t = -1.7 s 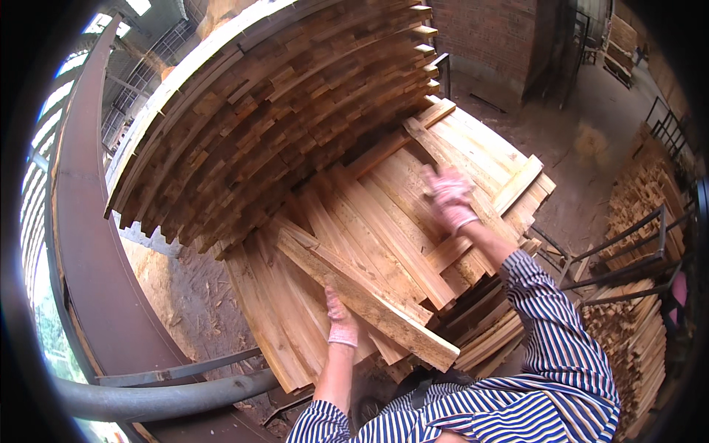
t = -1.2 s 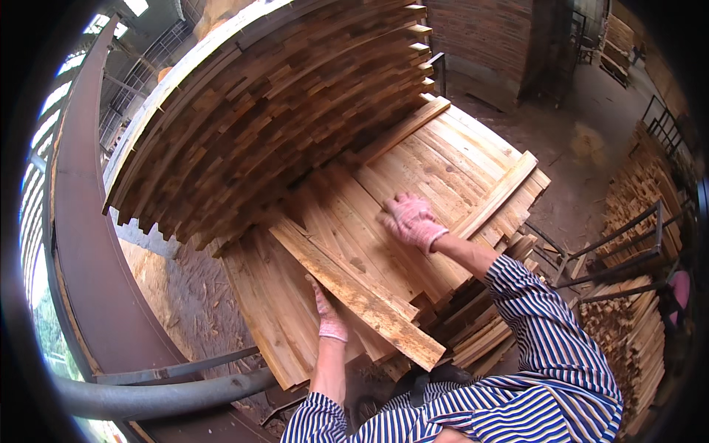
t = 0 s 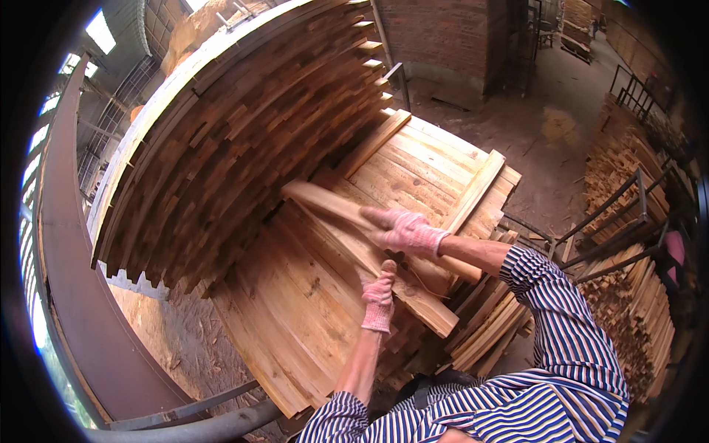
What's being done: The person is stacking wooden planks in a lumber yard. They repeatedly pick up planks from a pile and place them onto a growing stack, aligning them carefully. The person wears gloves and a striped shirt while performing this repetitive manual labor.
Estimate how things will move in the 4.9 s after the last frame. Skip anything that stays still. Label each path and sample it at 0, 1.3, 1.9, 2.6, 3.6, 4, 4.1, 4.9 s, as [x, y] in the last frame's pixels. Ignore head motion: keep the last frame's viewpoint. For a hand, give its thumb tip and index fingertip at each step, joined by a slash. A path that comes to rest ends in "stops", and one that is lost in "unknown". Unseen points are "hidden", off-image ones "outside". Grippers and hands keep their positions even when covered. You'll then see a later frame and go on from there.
bark-edged wooden plank: [382, 227] [403, 207] [411, 202] stops
pale wooden plank: [374, 266] [398, 218] stops
light yellowish wooden plank: hidden hidden hidden [491, 331] [517, 305] [441, 192] [446, 167] [430, 162]
knotty tan wooden plank: hidden hidden hidden [489, 320] [511, 301] [434, 248] [421, 236] [404, 186]
left hand: [367, 275]/[382, 260] [425, 265]/[390, 225] [408, 254]/[386, 221] [454, 377]/[442, 364] [498, 358]/[486, 324] [414, 211]/[409, 209] [399, 218]/[390, 213] [421, 188]/[398, 171]
right hand: [376, 235]/[368, 207] [381, 185]/[376, 175] [421, 276]/[453, 253] [490, 329]/[504, 332] [496, 330]/[516, 309] [465, 232]/[472, 199] [443, 196]/[448, 165] [433, 164]/[430, 147]

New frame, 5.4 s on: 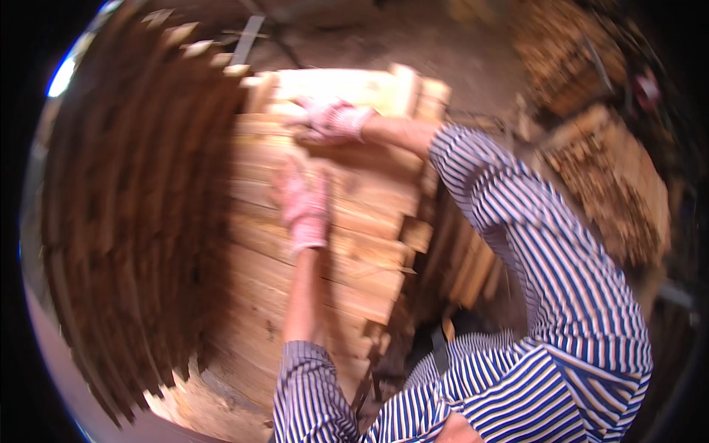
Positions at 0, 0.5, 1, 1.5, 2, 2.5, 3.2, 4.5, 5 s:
narrow pale wooden plank: hidden [490, 246] [478, 228] [364, 91] [330, 116] [342, 102] stops
knotted wooden plank: hidden hidden hidden hidden hidden [448, 228] [437, 78] [346, 82] [346, 82]
brown wooden plank: hidden hidden hidden hidden hidden hidden hidden [447, 229] [515, 143]
left hand: [329, 166]/[289, 155] [309, 163]/[279, 152] [322, 166]/[283, 154] [333, 164]/[297, 151] [326, 171]/[288, 160] [315, 166]/[285, 154] [326, 167]/[290, 155] [314, 163]/[285, 150] [321, 169]/[286, 156]
right hand: [307, 130]/[298, 117] [461, 231]/[484, 219] [487, 233]/[484, 220] [345, 92]/[342, 76] [301, 102]/[295, 88] [442, 217]/[456, 209] [459, 103]/[447, 83] [435, 209]/[444, 207] [539, 148]/[491, 140]

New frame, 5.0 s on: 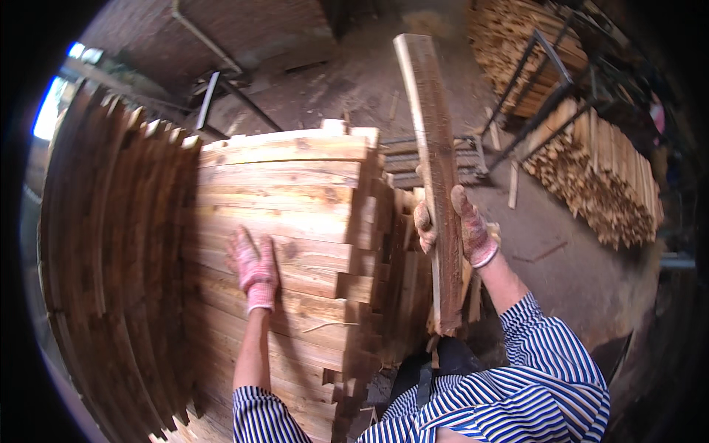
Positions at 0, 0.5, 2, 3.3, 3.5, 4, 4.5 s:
brown wooden plank: [436, 183] [292, 126] hidden hidden hidden hidden hidden
pair of pale wooden planks: hidden hidden hidden [453, 313] [482, 316] [487, 317] [466, 333]
pair of orange-toned wooden planks: hidden hidden [448, 270] [448, 270] [448, 270] [448, 281] [452, 345]
left hand: [268, 238]/[238, 228] [279, 238]/[246, 229] [425, 356]/[409, 347] [461, 373]/[449, 351] [442, 344]/[426, 329] [442, 323]/[429, 311] [437, 399]/[419, 367]
right hand: [462, 183]/[414, 184] [271, 133]/[269, 119] [435, 297]/[444, 287] [453, 333]/[455, 308] [483, 319]/[473, 314] [475, 325]/[481, 315] [456, 328]/[452, 325]

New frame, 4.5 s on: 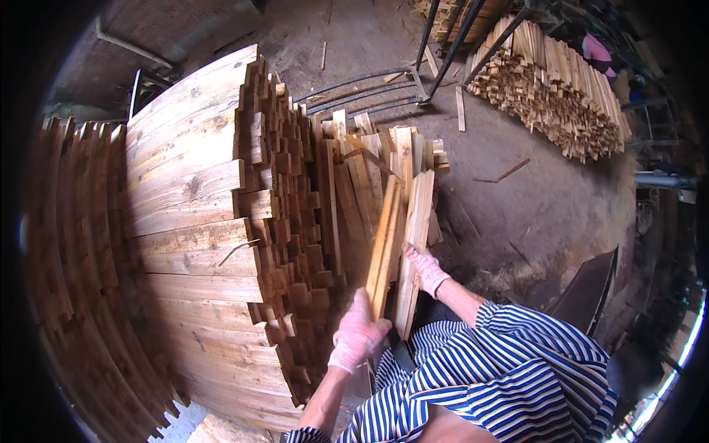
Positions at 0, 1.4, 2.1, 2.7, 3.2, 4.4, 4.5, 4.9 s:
pair of pale wooden planks: [414, 253] [320, 280] [267, 222] [205, 205] [198, 212] [202, 213] [203, 218] [200, 166]
pair of orange-toned wooden planks: [382, 260] [217, 391] [258, 383] [257, 376] [247, 377] [236, 374] [224, 271] [224, 271]
left hand: [389, 328]/[360, 296] [250, 409]/[217, 385] [278, 395]/[247, 385] [282, 388]/[252, 380] [273, 391]/[245, 388] [273, 375]/[241, 377] [289, 367]/[267, 362] [377, 292]/[368, 290]
right hand: [401, 249]/[398, 248] [306, 264]/[313, 263] [328, 198]/[285, 173] [222, 162]/[201, 182] [210, 163]/[192, 185] [195, 171]/[177, 168] [191, 158]/[175, 155] [383, 239]/[392, 222]

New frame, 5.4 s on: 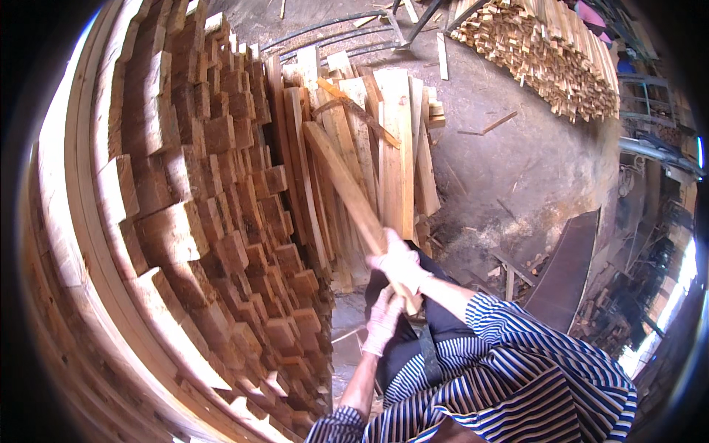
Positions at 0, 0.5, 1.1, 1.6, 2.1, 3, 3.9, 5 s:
bunch of light wooden slats: [360, 216] [444, 151] [437, 201] [460, 199] [419, 195] [445, 203] [55, 350] [108, 261]
bunch of tan wooden slats: hidden hidden hidden [391, 188] [407, 221] [325, 178] hidden [175, 410]
left hand: [397, 294]/[389, 281] [371, 217]/[342, 218] [424, 281]/[406, 264] [408, 263]/[398, 262] [425, 277]/[412, 263] [365, 252]/[338, 253] outside/[138, 415] [195, 414]/[176, 408]
right hand: [370, 259]/[386, 228] [444, 205]/[454, 179] [442, 239]/[437, 219] [454, 234]/[458, 212] [415, 236]/[420, 214] [448, 261]/[440, 228] outside/[172, 355] [81, 245]/[73, 258]

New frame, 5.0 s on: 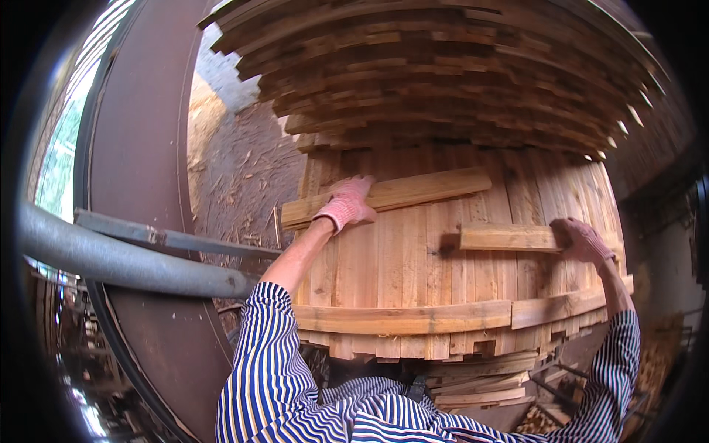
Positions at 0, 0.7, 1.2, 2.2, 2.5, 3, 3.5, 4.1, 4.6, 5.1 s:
bunch of light wooden slats: [532, 238] [557, 193] [561, 190] [554, 178] [551, 171] [551, 171] [593, 223] hidden hidden hidden
bunch of tan wooden slats: [385, 196] [403, 169] [421, 170] [417, 165] [417, 164] [414, 162] [496, 245] hidden hidden hidden
left hand: [375, 218]/[368, 181] [366, 190]/[370, 157] [368, 189]/[370, 155] [367, 183]/[370, 152] [368, 182]/[372, 149] [362, 177]/[365, 151] [437, 339]/[457, 305] [427, 369]/[422, 360] [451, 403]/[450, 392] [463, 402]/[467, 392]
right hand: [562, 255]/[555, 225] [577, 199]/[565, 181] [580, 187]/[571, 175] [578, 176]/[571, 163] [564, 167]/[563, 162] [559, 164]/[559, 153] [552, 366]/[568, 368] [463, 399]/[467, 410] [479, 404]/[479, 404] [475, 395]/[470, 396]

